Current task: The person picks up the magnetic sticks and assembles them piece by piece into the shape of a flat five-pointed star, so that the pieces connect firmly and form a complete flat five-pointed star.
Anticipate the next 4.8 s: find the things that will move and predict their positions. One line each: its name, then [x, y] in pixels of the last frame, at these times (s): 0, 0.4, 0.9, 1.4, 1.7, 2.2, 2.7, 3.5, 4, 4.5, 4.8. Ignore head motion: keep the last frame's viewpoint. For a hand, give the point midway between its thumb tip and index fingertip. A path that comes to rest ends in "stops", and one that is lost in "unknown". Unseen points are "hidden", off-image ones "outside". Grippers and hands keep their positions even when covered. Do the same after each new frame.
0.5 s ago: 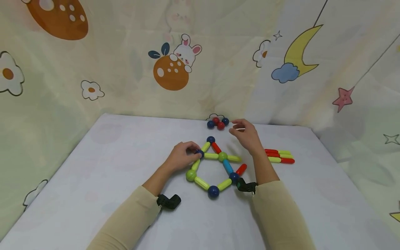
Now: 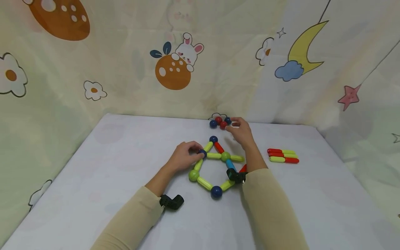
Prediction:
red magnetic ball: [223, 125] [224, 125] [223, 130] [225, 130] [225, 127] [229, 125] [232, 130] [246, 146] [253, 154] [253, 159] [252, 161]
right hand: [230, 123] [227, 124] [226, 127] [225, 129] [225, 126] [229, 124] [233, 129] [246, 144] [253, 154] [252, 160] [251, 161]

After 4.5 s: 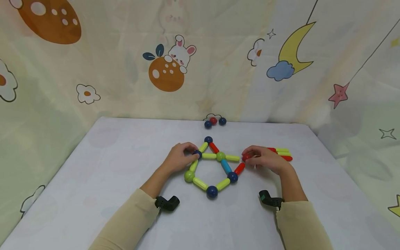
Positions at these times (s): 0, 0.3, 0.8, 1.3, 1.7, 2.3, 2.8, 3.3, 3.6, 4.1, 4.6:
magnetic stick and ball frame: [211, 169] [211, 169] [211, 169] [211, 169] [211, 169] [212, 168] [215, 166] [217, 164] stops
red magnetic stick: [240, 168] [240, 168] [240, 168] [240, 168] [240, 167] [239, 164] [239, 160] [237, 153] [236, 152] [233, 145] [229, 144]
red magnetic ball: [247, 158] [246, 160] [245, 160] [244, 159] [244, 159] [243, 156] [241, 152] [237, 144] [235, 143] [230, 136] [226, 137]
left hand: [200, 154] [200, 154] [200, 154] [200, 154] [199, 153] [199, 153] [199, 154] [199, 154] [199, 154] [198, 149] [194, 145]
right hand: [246, 159] [246, 160] [244, 159] [243, 160] [243, 158] [245, 155] [245, 151] [239, 154] [238, 156] [238, 152] [237, 151]

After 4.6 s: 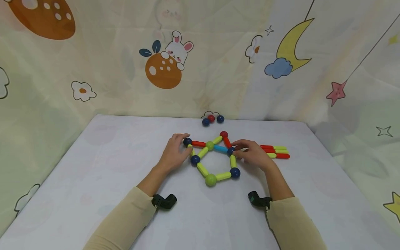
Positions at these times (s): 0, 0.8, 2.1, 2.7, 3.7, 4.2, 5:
magnetic stick and ball frame: [214, 159] [208, 164] stops
red magnetic stick: [227, 142] [217, 144] stops
red magnetic ball: [224, 135] [213, 136] stops
lime green magnetic stick: hidden [269, 155] [269, 155] [269, 155] [269, 158] [270, 160] [257, 150]
left hand: [192, 143] [196, 150] [199, 150] stops
right hand: [234, 149] [226, 152] [227, 151] [257, 145] [272, 157] [270, 161] [258, 151]

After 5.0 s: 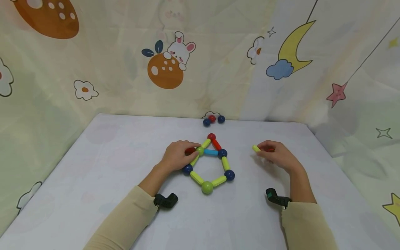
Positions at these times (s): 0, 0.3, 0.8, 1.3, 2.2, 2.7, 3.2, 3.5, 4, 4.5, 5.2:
lime green magnetic stick: [258, 151] [249, 153] [237, 157] stops
red magnetic stick: [281, 156] [281, 156] [281, 156] [281, 156] [281, 156] [281, 156] [281, 156] [281, 157] [280, 159] [278, 159] [271, 157]
right hand: [259, 152] [249, 154] [237, 157] [235, 157] [253, 149] [271, 144] [283, 148] [286, 155] [285, 162] [282, 161] [276, 158]

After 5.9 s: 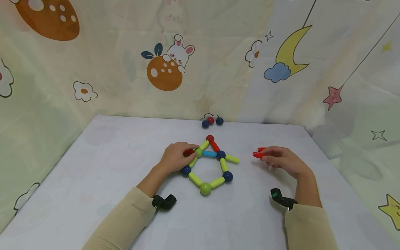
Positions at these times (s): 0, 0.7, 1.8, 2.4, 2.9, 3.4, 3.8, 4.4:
red magnetic stick: [259, 156] [248, 162] [237, 169] [237, 169] stops
right hand: [264, 156] [251, 162] [240, 168] [243, 166] [242, 166] [242, 148] [236, 128] [230, 122]

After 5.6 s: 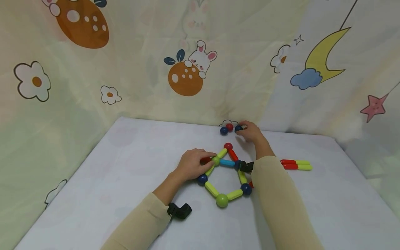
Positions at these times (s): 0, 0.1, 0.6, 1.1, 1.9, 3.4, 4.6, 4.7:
dark blue magnetic ball: [239, 129] [238, 131] [239, 131] [246, 122] [255, 133] [263, 162] [266, 175] [266, 175]
right hand: [240, 129] [240, 130] [241, 130] [248, 119] [258, 129] [264, 161] [268, 174] [268, 174]

